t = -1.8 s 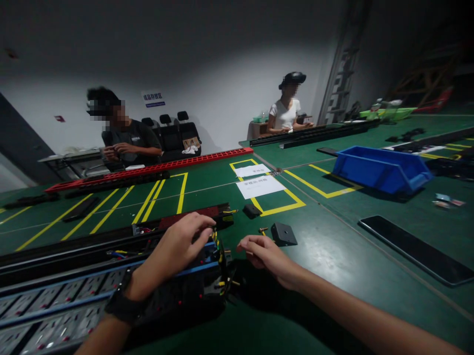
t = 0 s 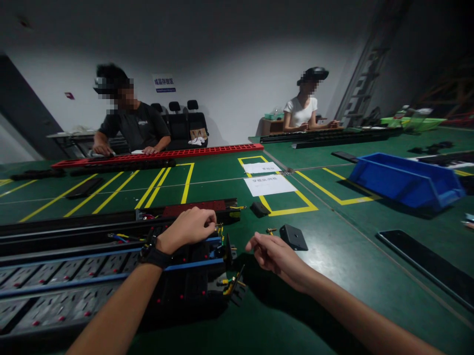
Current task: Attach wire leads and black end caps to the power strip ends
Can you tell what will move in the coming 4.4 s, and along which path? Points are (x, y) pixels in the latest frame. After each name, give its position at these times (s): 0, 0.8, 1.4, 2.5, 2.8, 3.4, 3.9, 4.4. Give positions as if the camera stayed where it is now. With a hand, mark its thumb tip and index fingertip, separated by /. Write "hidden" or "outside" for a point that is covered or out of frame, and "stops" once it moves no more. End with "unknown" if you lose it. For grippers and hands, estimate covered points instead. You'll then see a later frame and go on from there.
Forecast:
left hand: (212, 225)/(213, 227) (215, 226)/(215, 226) (217, 224)/(223, 223) (218, 223)/(221, 224) (217, 224)/(222, 223) (216, 224)/(225, 223) (213, 226)/(223, 225) (214, 224)/(220, 224)

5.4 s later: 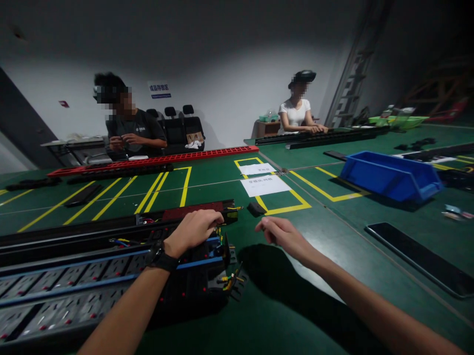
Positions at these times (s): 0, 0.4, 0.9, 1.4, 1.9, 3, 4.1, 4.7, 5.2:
black square end cap: hidden hidden (265, 230) (272, 229) (279, 228) (256, 244) (255, 249) (259, 237) (257, 233)
short yellow-green wire lead: (267, 230) (267, 230) (269, 226) (271, 223) (271, 224) (273, 216) stops

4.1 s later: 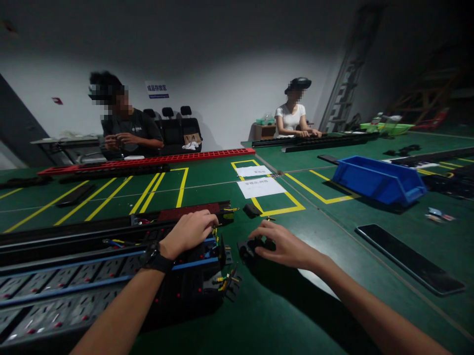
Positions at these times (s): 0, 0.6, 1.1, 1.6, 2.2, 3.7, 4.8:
black square end cap: (250, 249) (254, 238) (253, 234) (256, 235) (261, 234) hidden (256, 229)
right hand: (257, 249)/(248, 243) (264, 239)/(258, 238) (268, 231)/(261, 232) (262, 240)/(254, 215) (257, 242)/(250, 222) unknown

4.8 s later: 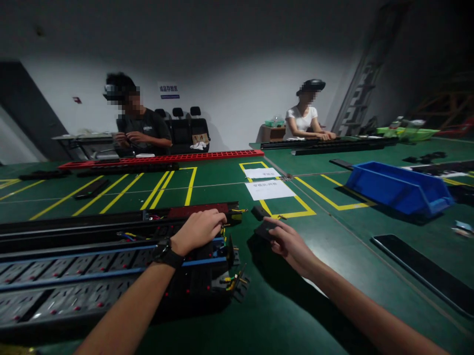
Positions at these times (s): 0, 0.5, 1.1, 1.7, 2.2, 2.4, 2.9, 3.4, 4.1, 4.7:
black square end cap: (265, 231) (257, 235) (243, 233) (239, 234) (237, 233) (236, 233) (236, 232) (236, 230) stops
left hand: (219, 224)/(224, 225) (224, 226)/(219, 227) (225, 227)/(218, 231) (224, 226)/(218, 231) (224, 226)/(217, 231) (223, 227)/(217, 231) (238, 232)/(234, 233) unknown
right hand: (269, 229)/(260, 218) (257, 241)/(254, 239) (240, 234)/(242, 240) (236, 235)/(232, 238) (237, 239)/(227, 225) (237, 239)/(226, 226) (238, 234)/(229, 225) (240, 227)/(234, 222) (241, 225)/(236, 223) (242, 223)/(239, 222)

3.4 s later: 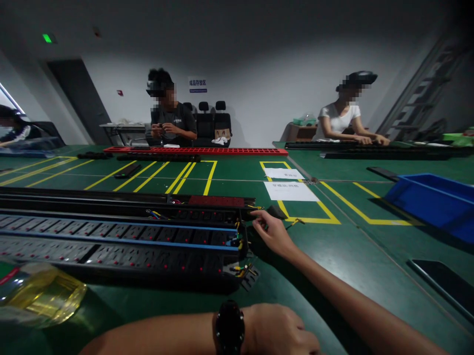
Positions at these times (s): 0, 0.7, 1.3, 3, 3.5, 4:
short yellow-green wire lead: (295, 221) (295, 221) (295, 221) (291, 218) (287, 216) (287, 203)
right hand: (255, 222)/(249, 217) (256, 220)/(251, 218) (257, 218)/(253, 218) (289, 211)/(293, 216) (291, 221)/(287, 220) (284, 208)/(284, 207)

